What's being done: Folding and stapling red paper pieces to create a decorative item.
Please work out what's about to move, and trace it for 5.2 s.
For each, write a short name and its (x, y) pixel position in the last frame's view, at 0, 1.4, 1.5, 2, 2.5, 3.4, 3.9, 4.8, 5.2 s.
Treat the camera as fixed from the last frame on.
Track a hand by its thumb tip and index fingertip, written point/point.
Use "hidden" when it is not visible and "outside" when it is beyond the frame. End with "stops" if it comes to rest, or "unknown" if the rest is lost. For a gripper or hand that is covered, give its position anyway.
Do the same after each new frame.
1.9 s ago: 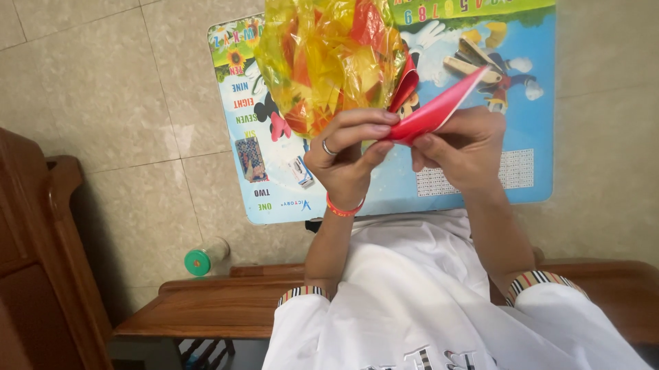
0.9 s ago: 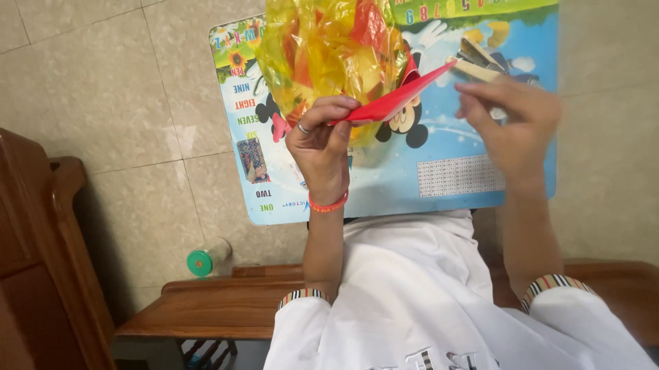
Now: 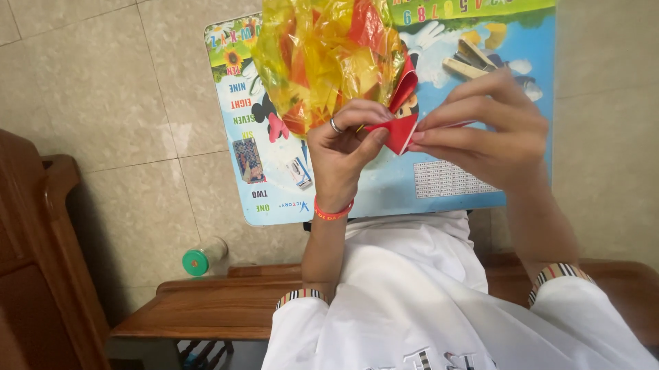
red folded paper piece: (402, 133) (416, 116) (409, 119) (408, 119) (417, 112) (411, 132) (416, 143) (408, 139) (407, 136)
left hand: (386, 133)/(383, 123) (404, 128)/(381, 87) (382, 122)/(377, 98) (381, 124)/(374, 105) (394, 130)/(387, 107) (396, 123)/(396, 109) (400, 154)/(397, 129) (394, 139)/(391, 122) (390, 131)/(394, 115)
right hand: (408, 147)/(418, 133) (437, 110)/(444, 102) (433, 115)/(440, 106) (429, 114)/(438, 104) (433, 112)/(442, 88) (418, 139)/(416, 124) (425, 148)/(432, 134) (421, 147)/(422, 140) (419, 139)/(420, 130)

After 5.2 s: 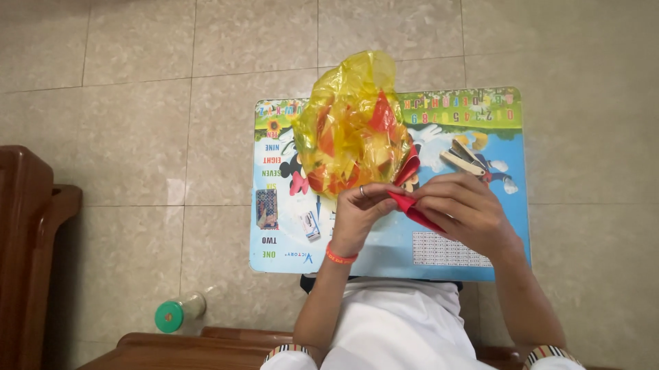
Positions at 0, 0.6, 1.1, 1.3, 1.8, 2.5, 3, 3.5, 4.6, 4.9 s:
red folded paper piece: (410, 207) (409, 211) (404, 205) (407, 187) (416, 190) (419, 195) (422, 193) (422, 191) (413, 167) (417, 155)
cream stapler: (464, 158) (464, 158) (464, 158) (464, 158) (464, 158) (464, 158) (464, 158) (464, 158) (459, 163) (461, 177)
left hand: (395, 203)/(399, 190) (386, 194)/(396, 191) (384, 195)/(391, 191) (378, 193)/(380, 184) (395, 208)/(395, 198) (399, 213)/(397, 202) (386, 202)/(389, 194) (380, 194)/(387, 187) (379, 177)/(381, 165) (379, 166)/(383, 155)
right hand: (420, 209)/(422, 200) (418, 218)/(419, 204) (415, 211)/(415, 193) (433, 197)/(441, 187) (427, 198)/(419, 198) (431, 192)/(422, 194) (421, 204)/(420, 199) (415, 208)/(416, 198) (446, 171)/(456, 151) (466, 192)/(457, 165)

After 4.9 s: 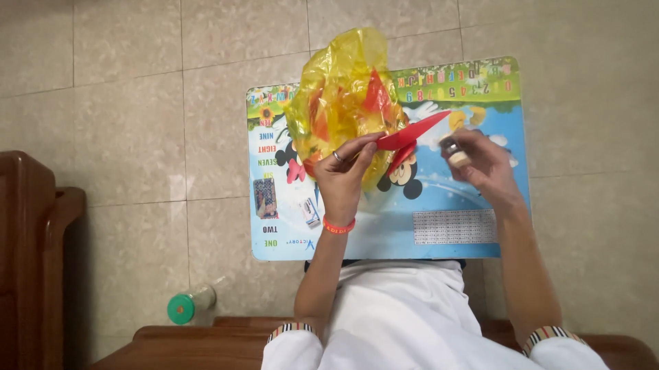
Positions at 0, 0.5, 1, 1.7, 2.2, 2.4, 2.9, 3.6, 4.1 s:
red folded paper piece: (410, 133) (418, 137) (442, 145) (447, 163) (447, 164) (448, 165) (440, 169) (438, 162) (442, 167)
cream stapler: (455, 153) (435, 166) (446, 172) (439, 181) (437, 186) (435, 186) (432, 189) (434, 186) (437, 187)
left hand: (371, 147)/(375, 134) (380, 154)/(383, 143) (403, 175)/(407, 163) (404, 176)/(405, 162) (405, 183)/(406, 170) (404, 179)/(406, 167) (398, 178)/(402, 166) (398, 181)/(399, 166) (401, 184)/(404, 171)
right hand: (462, 169)/(452, 141) (422, 187)/(428, 149) (432, 186)/(433, 163) (422, 193)/(421, 170) (420, 199)/(418, 176) stops

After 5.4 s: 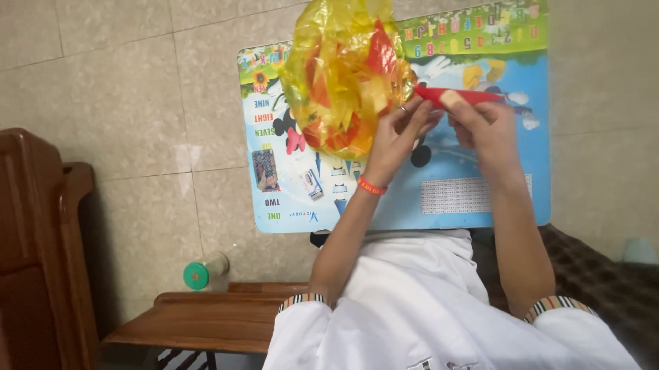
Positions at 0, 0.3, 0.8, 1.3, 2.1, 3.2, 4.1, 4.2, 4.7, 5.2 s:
red folded paper piece: (453, 98) (426, 104) (427, 113) (433, 107) (433, 107) (440, 122) (454, 120) (450, 122) (426, 138) (428, 129)
red folded paper piece: (405, 114) (405, 114) (405, 114) (405, 114) (405, 114) (432, 92) (450, 116) (448, 120) (426, 137) (426, 127)
cream stapler: (455, 105) (449, 118) (456, 134) (486, 122) (479, 106) (471, 103) stops
left hand: (423, 110)/(432, 97) (415, 98)/(426, 93) (409, 87)/(411, 78) (398, 77)/(398, 62) (407, 113)/(430, 58) (406, 94)/(406, 79) (421, 133)/(448, 106) (424, 137)/(449, 111) (429, 153)/(445, 131) (425, 137)/(439, 114)
right hand: (454, 103)/(454, 121) (453, 108)/(438, 123) (441, 143)/(454, 121) (469, 128)/(492, 111) (462, 113)/(487, 92) (441, 121)/(443, 104) (441, 125)/(465, 87) (438, 125)/(453, 93) (427, 132)/(433, 105) (450, 132)/(447, 120)

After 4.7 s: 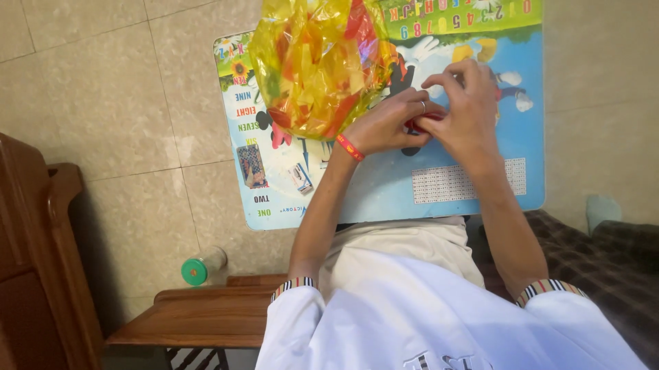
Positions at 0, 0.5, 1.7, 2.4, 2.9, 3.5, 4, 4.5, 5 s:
red folded paper piece: (422, 123) (423, 114) (414, 78) stops
red folded paper piece: (420, 123) (421, 112) (424, 78) (424, 78) (424, 78) (424, 78) hidden hidden hidden
red folded paper piece: hidden hidden hidden hidden hidden (338, 82) (355, 73) (330, 95) (307, 93)
cream stapler: (466, 86) (466, 86) (466, 86) (468, 87) (465, 89) (465, 106) stops
left hand: (425, 139)/(442, 115) (420, 122)/(436, 96) (346, 89)/(348, 86) (350, 78)/(317, 55) (382, 98)/(369, 65) (354, 77)/(349, 68) (365, 85)/(357, 76) (345, 95)/(330, 90) (298, 108)/(291, 106)
right hand: (423, 116)/(429, 87) (447, 116)/(444, 103) (444, 109)/(455, 96) (468, 97)/(464, 92) (458, 97)/(452, 90) (447, 96)/(444, 79) (390, 93)/(387, 52) (373, 136)/(379, 111) (361, 122)/(368, 74)

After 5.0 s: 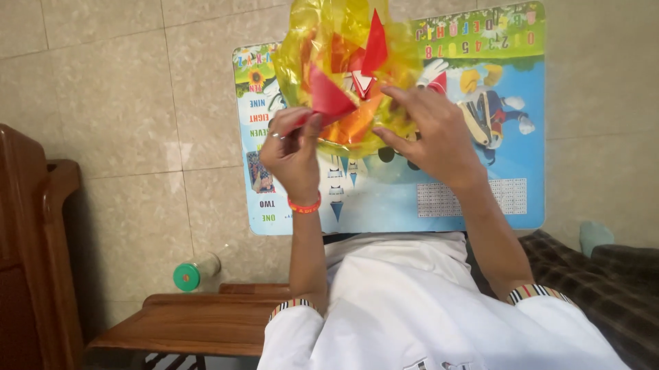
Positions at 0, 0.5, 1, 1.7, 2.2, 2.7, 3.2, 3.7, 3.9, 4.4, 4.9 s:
red folded paper piece: (325, 101) (374, 108) (390, 113) (390, 110) (400, 107) (415, 99) (405, 114) (421, 91) (424, 94) (426, 94) (437, 85)
left hand: (316, 114)/(309, 111) (359, 128)/(362, 109) (372, 119)/(363, 105) (379, 117)/(369, 95) (388, 114)/(377, 84) (403, 117)/(399, 91) (392, 114)/(390, 101) (399, 119)/(394, 110) (398, 119)/(393, 110) (390, 117)/(388, 108) (414, 127)/(407, 112)
right hand: (375, 131)/(385, 86) (384, 127)/(390, 94) (405, 113)/(396, 85) (399, 113)/(406, 92) (407, 109)/(409, 97) (414, 116)/(419, 106) (410, 118)/(410, 106) (427, 110)/(430, 93) (422, 115)/(444, 82) (419, 136)/(441, 100) (426, 116)/(434, 107)

